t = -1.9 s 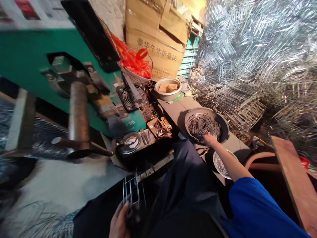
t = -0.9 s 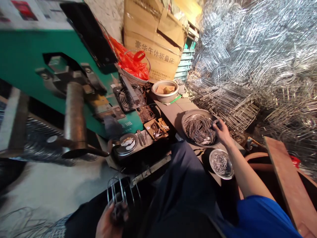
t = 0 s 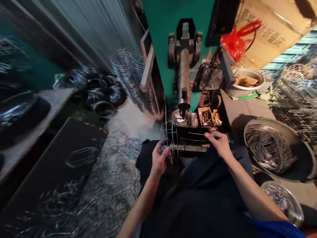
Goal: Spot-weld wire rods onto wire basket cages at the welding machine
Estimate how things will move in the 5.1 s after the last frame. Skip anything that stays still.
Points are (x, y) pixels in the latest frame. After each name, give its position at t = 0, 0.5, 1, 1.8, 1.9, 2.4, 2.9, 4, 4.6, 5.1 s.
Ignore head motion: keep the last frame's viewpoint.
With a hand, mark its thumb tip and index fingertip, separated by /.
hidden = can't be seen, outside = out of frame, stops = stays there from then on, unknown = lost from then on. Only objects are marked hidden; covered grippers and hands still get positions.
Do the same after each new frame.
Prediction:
wire basket cage: (170, 140) (172, 137) (174, 131) (176, 127) (176, 127) (175, 124) (177, 124) (177, 120) (181, 121) (183, 125)
curved wire rod: (197, 134) (191, 136) (187, 131) (188, 126) (188, 126) (188, 124) (189, 124) (188, 119) hidden hidden
left hand: (170, 147)/(168, 140) (174, 143)/(170, 136) (176, 136)/(170, 127) (177, 130)/(172, 122) (178, 129)/(172, 122) (178, 127)/(173, 120) (179, 125)/(175, 119) (179, 121)/(175, 117) (186, 123)/(178, 119) (187, 124)/(179, 120)
right hand: (206, 134)/(215, 142) (202, 133)/(213, 140) (196, 128)/(206, 134) (196, 123)/(204, 129) (196, 122)/(204, 128) (196, 121)/(206, 126) (197, 119)/(206, 124) (197, 116)/(207, 121) (262, 141)/(264, 140) (267, 149)/(264, 147)

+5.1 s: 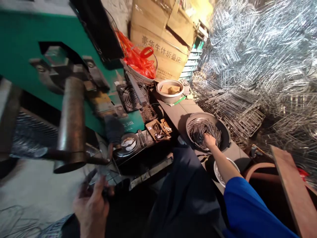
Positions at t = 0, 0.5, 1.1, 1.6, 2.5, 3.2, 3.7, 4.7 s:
wire basket cage: (106, 177) (97, 191) (102, 196) (104, 189) (102, 182) (105, 179) (107, 182) (120, 208)
curved wire rod: hidden hidden (123, 177) (119, 170) (119, 170) (121, 168) (128, 169) hidden
left hand: (109, 174)/(99, 172) (102, 204)/(95, 194) (100, 211)/(97, 198) (104, 202)/(100, 191) (98, 194)/(97, 183) (99, 190)/(98, 179) (96, 204)/(94, 190) (79, 235)/(110, 213)

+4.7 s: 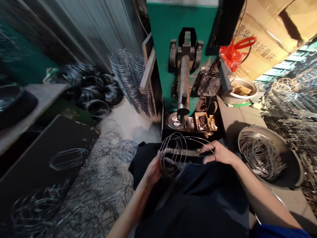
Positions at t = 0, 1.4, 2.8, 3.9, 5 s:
wire basket cage: (179, 154) (175, 136) (177, 130) (177, 127) (182, 142)
left hand: (160, 151)/(170, 153) (168, 141)/(167, 139) (172, 134)/(171, 132) (172, 129)/(171, 129) (171, 145)/(174, 144)
right hand: (203, 160)/(201, 155) (194, 132)/(204, 136) (197, 123)/(206, 126) (196, 124)/(201, 131) (211, 134)/(213, 126)

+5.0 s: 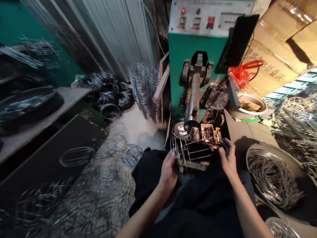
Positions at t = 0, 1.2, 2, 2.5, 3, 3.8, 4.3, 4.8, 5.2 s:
wire basket cage: (188, 152) (190, 189) (189, 188) (191, 189) (191, 191) (192, 183) (193, 179) (193, 180) (196, 180)
left hand: (178, 153)/(180, 153) (175, 159)/(179, 155) (177, 157)/(179, 153) (181, 156)/(182, 155) (181, 157)/(183, 157) (180, 143)/(181, 146) (179, 137)/(180, 141) (178, 137)/(180, 140) (178, 139)/(182, 136)
right hand: (219, 148)/(221, 139) (205, 169)/(197, 160) (200, 160)/(196, 156) (198, 157)/(195, 157) (199, 159)/(196, 156) (200, 146)/(197, 142) (199, 139)/(197, 138) (198, 138)/(196, 138) (199, 138)/(195, 136)

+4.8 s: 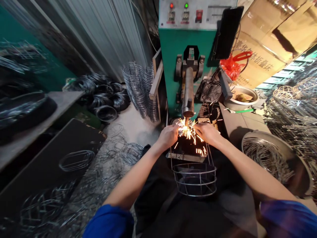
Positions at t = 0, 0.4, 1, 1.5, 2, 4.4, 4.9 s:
wire basket cage: (193, 168) (196, 168) (196, 170) (191, 168) (192, 164) (178, 164) (176, 163)
left hand: (176, 130)/(178, 133) (176, 132)/(180, 129) (176, 132)/(179, 132) (176, 132)/(179, 133) (172, 161)/(171, 156) (175, 178)/(168, 165) (175, 180)/(169, 164)
right hand: (195, 129)/(193, 130) (196, 129)/(192, 128) (195, 130)/(194, 134) (200, 135)/(199, 140) (201, 150)/(205, 154) unknown

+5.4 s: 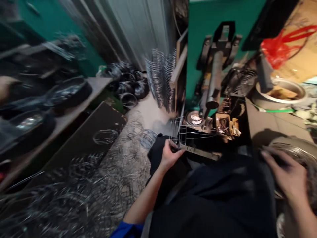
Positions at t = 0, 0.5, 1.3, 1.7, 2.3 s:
wire basket cage: (184, 134) (189, 134) (189, 129) (189, 126) (189, 125)
left hand: (185, 149)/(175, 148) (188, 150)/(179, 148) (189, 145)/(180, 143) (189, 141)/(180, 139) (189, 138)/(179, 135)

